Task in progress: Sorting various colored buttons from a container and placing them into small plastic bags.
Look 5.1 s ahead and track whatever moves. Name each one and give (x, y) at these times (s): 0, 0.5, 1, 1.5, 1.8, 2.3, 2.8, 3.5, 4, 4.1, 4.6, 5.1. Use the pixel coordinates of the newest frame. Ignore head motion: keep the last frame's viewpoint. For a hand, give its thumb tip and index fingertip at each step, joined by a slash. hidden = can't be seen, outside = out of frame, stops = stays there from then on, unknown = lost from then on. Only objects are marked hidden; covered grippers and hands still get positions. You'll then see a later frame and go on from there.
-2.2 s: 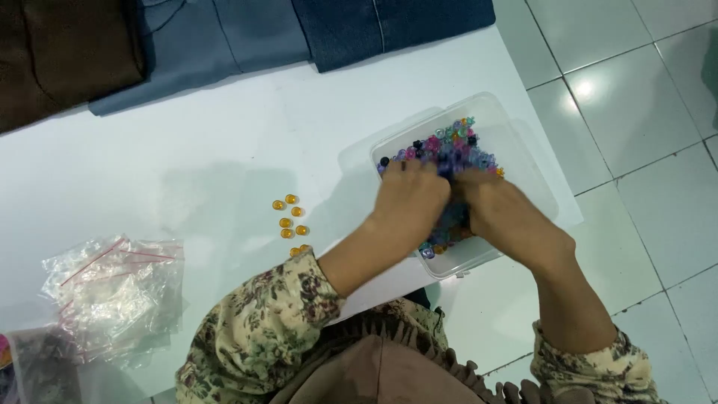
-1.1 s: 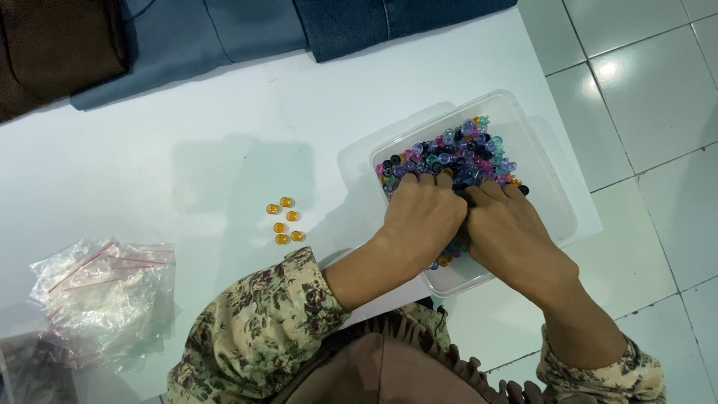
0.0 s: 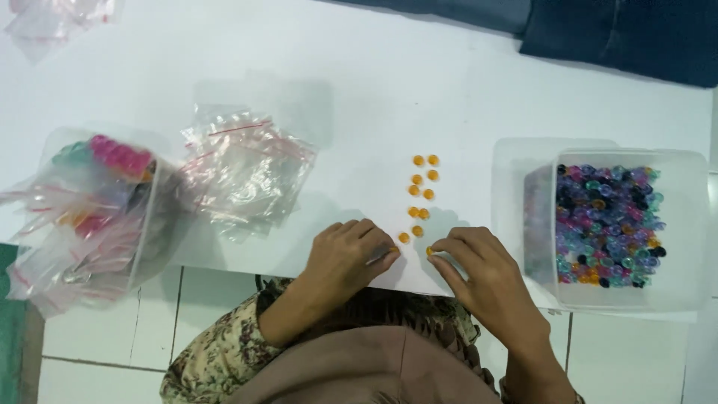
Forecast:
small clear zip bag with red seal: hidden hidden (226, 189) (258, 215) (315, 167) (427, 124) (421, 138) (392, 119) (402, 127) (402, 128) (412, 146) (403, 128)
left hand: (397, 251)/(387, 245) (343, 225)/(339, 211) (222, 215)/(203, 200) (214, 205)/(281, 180) (317, 165)/(343, 144) (425, 126)/(425, 121) (431, 169)/(431, 106) (412, 136)/(407, 92) (420, 147)/(415, 99) (419, 148)/(415, 100) (427, 164)/(426, 116) (416, 149)/(413, 98)
right hand: (433, 261)/(434, 248) (409, 247)/(406, 232) (269, 206)/(257, 176) (302, 246)/(286, 242) (361, 219)/(350, 198) (450, 140)/(455, 120) (431, 154)/(433, 153) (459, 139)/(457, 130) (419, 163)/(421, 159) (424, 162)/(423, 156) (440, 142)/(443, 123) (425, 175)/(426, 160)

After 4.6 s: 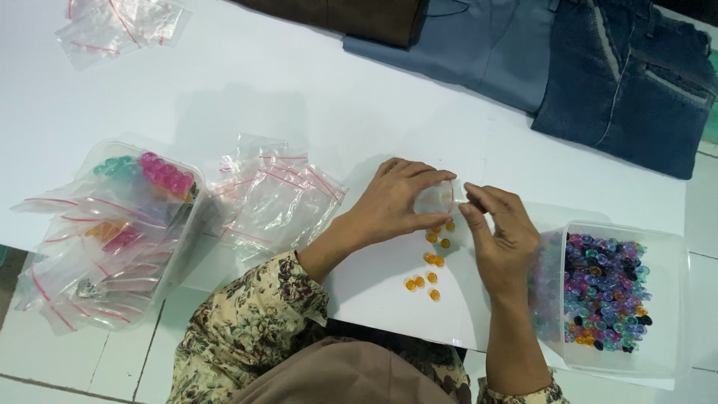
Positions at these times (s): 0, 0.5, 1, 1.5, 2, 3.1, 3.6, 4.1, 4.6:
small clear zip bag with red seal: (435, 199) (431, 182) (433, 188) (437, 198) (429, 176) (438, 204) (437, 207) (446, 223) (450, 217)
orange button: (439, 261) (439, 261) (439, 261) (439, 261) (439, 261) (439, 261) (458, 252) (479, 242) hidden
left hand: (449, 218)/(451, 174) (442, 203)/(443, 158) (443, 208)/(444, 164) (451, 218)/(452, 173) (442, 198)/(444, 151) (449, 226)/(453, 182) (450, 228)/(452, 185) (456, 247)/(464, 203) (462, 247)/(471, 200)
right hand: (466, 201)/(470, 184) (443, 226)/(445, 212) (452, 216)/(450, 210) (478, 205)/(478, 196) (427, 243)/(428, 236) (462, 234)/(466, 225) (428, 257)/(430, 253) (480, 242)/(486, 231) (462, 280)/(465, 261)

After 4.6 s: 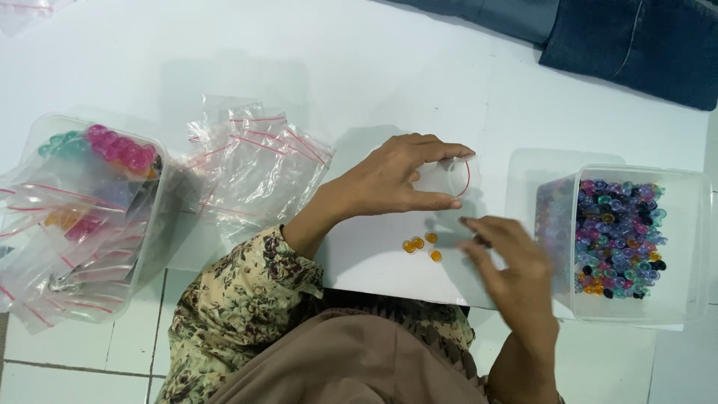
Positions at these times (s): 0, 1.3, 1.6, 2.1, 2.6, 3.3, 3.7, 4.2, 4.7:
small clear zip bag with red seal: (445, 176) (445, 188) (441, 166) (439, 164) (445, 181) (435, 171) (474, 158) (487, 162) (483, 162)
orange button: (408, 246) (408, 246) (408, 246) (433, 218) (470, 178) hidden hidden hidden hidden
left hand: (460, 209)/(469, 155) (457, 222)/(467, 168) (452, 195)/(468, 141) (451, 194)/(465, 138) (453, 208)/(473, 158) (457, 154)/(485, 147) (463, 198)/(466, 145) (449, 192)/(465, 156) (458, 194)/(457, 179)
right hand: (461, 243)/(464, 222) (493, 206)/(500, 190) (467, 226)/(473, 203) (395, 271)/(388, 254) (480, 192)/(493, 168) (439, 206)/(442, 175) (470, 177)/(473, 179) (464, 179)/(473, 171) (457, 184)/(463, 179)

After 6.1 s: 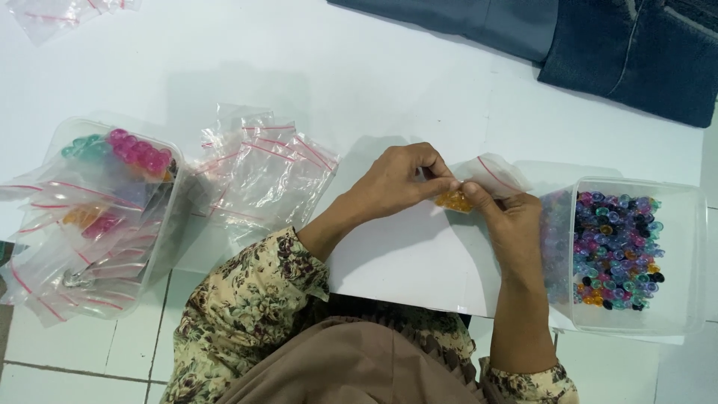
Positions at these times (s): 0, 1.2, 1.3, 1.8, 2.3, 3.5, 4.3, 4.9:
small clear zip bag with red seal: (480, 183) (480, 192) (480, 191) (480, 165) (482, 171) (478, 175) (460, 182) (470, 184)
left hand: (452, 184)/(446, 186) (459, 204)/(448, 205) (457, 201)/(446, 206) (457, 183)/(448, 191) (461, 200)/(448, 199) (461, 195)/(452, 196) (459, 179)/(460, 165) (458, 182)/(464, 179)
right hand: (462, 186)/(462, 181) (478, 181)/(467, 187) (480, 181)/(469, 186) (464, 186)/(463, 188) (464, 186)/(465, 195) (481, 177)/(480, 184) (467, 180)/(468, 193) (468, 196)/(470, 184)

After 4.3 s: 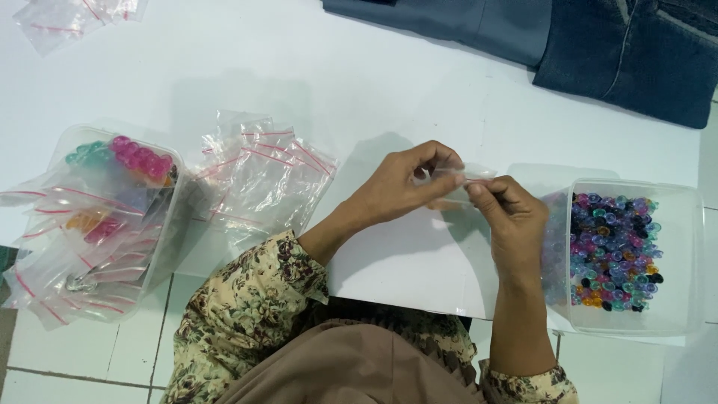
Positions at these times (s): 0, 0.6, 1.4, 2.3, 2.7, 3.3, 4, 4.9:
small clear zip bag with red seal: (460, 185) (468, 188) (394, 193) (109, 191) (104, 176) stops
left hand: (459, 181)/(459, 168) (457, 185)/(463, 182) (337, 202)/(340, 188) (121, 232)/(111, 221) (51, 261)/(28, 243) (494, 272)/(505, 258) (578, 238)/(595, 227) (605, 220)/(599, 227)
right hand: (467, 183)/(467, 195) (468, 199)/(469, 187) (394, 212)/(395, 205) (143, 188)/(102, 192) (150, 201)/(74, 198) (534, 294)/(520, 262) (631, 269)/(613, 244) (609, 254)/(604, 246)

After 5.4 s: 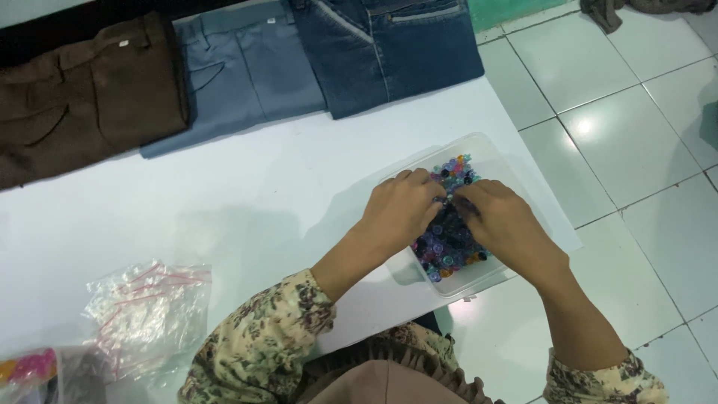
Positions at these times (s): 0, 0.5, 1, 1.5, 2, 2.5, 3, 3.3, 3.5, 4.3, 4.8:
purple button: hidden (359, 225) (298, 255) stops
purple button: hidden (399, 223) (310, 253) stops
purple button: hidden hidden hidden hidden hidden (412, 215) (302, 280) stops
purple button: hidden hidden hidden hidden hidden (431, 206) (319, 279) (314, 277) (314, 273) (314, 273) hidden
left hand: (437, 202)/(439, 193) (357, 232)/(360, 218) (294, 261)/(295, 253) (349, 233)/(352, 220) (423, 218)/(421, 217) (408, 215)/(400, 212) (303, 286)/(295, 278) (305, 288)/(298, 274) (308, 280)/(301, 268) (426, 238)/(434, 238) (393, 239)/(387, 229)
right hand: (465, 209)/(456, 195) (397, 231)/(385, 217) (312, 258)/(295, 250) (397, 245)/(382, 241) (445, 221)/(438, 217) (434, 209)/(424, 201) (315, 284)/(307, 273) (313, 279)/(307, 268) (325, 285)/(314, 271) (479, 241)/(459, 230) (434, 237)/(427, 230)

